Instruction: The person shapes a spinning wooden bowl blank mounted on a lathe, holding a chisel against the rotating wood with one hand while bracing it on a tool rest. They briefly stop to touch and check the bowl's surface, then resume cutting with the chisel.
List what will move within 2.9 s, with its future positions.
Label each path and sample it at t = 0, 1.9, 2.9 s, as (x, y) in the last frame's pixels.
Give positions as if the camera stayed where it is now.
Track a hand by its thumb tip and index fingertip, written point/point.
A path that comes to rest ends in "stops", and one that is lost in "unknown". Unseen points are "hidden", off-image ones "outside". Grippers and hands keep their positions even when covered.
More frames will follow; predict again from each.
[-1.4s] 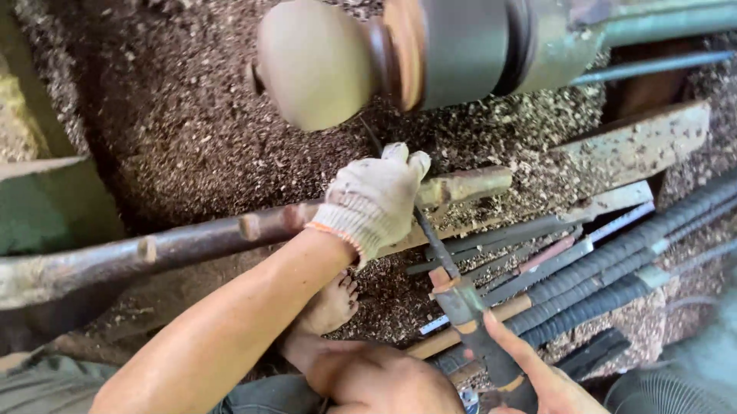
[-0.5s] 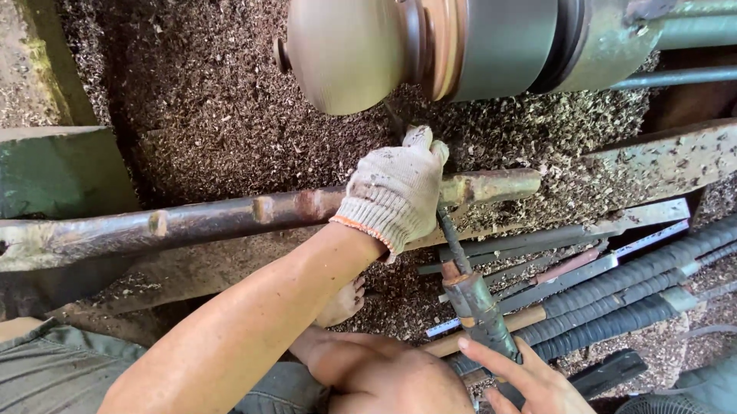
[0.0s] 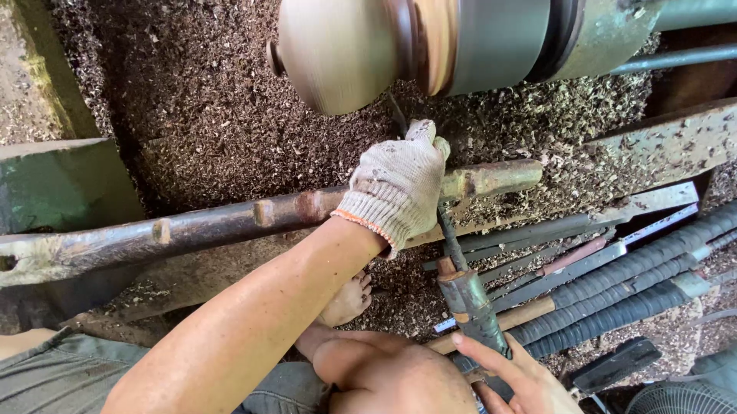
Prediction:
left hand: (419, 193)/(427, 164) (422, 56)/outside (423, 173)/(464, 139)

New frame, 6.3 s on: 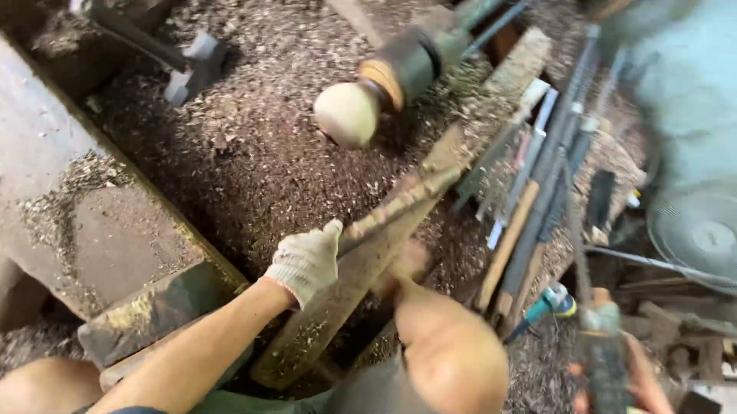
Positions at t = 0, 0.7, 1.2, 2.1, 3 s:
long turning chisel with dark wrapped handle: (585, 293) (425, 282) (407, 271) stops
notched metal tool rest bar: (302, 270) (335, 236) stops
left hand: (318, 254)/(330, 223) (372, 216)/(401, 189) (376, 224)/(376, 210) stops
right hand: (641, 376)/(588, 374) (458, 365)/(455, 309) (434, 367)/(447, 307) (454, 373)/(461, 308) (444, 374)/(455, 311)

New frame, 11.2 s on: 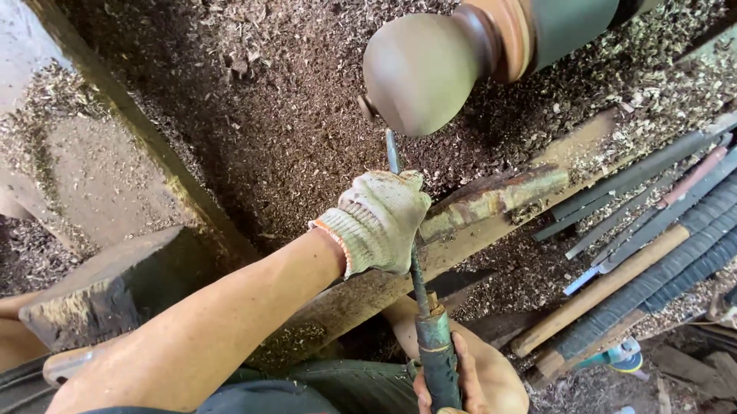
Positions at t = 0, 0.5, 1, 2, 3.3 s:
long turning chisel with dark wrapped handle: (419, 290) (422, 294) (418, 303) (420, 295) (631, 375)
left hand: (398, 256)/(398, 224) (398, 259)/(399, 227) (393, 262)/(401, 229) (395, 262)/(393, 233) (430, 118)/(378, 0)

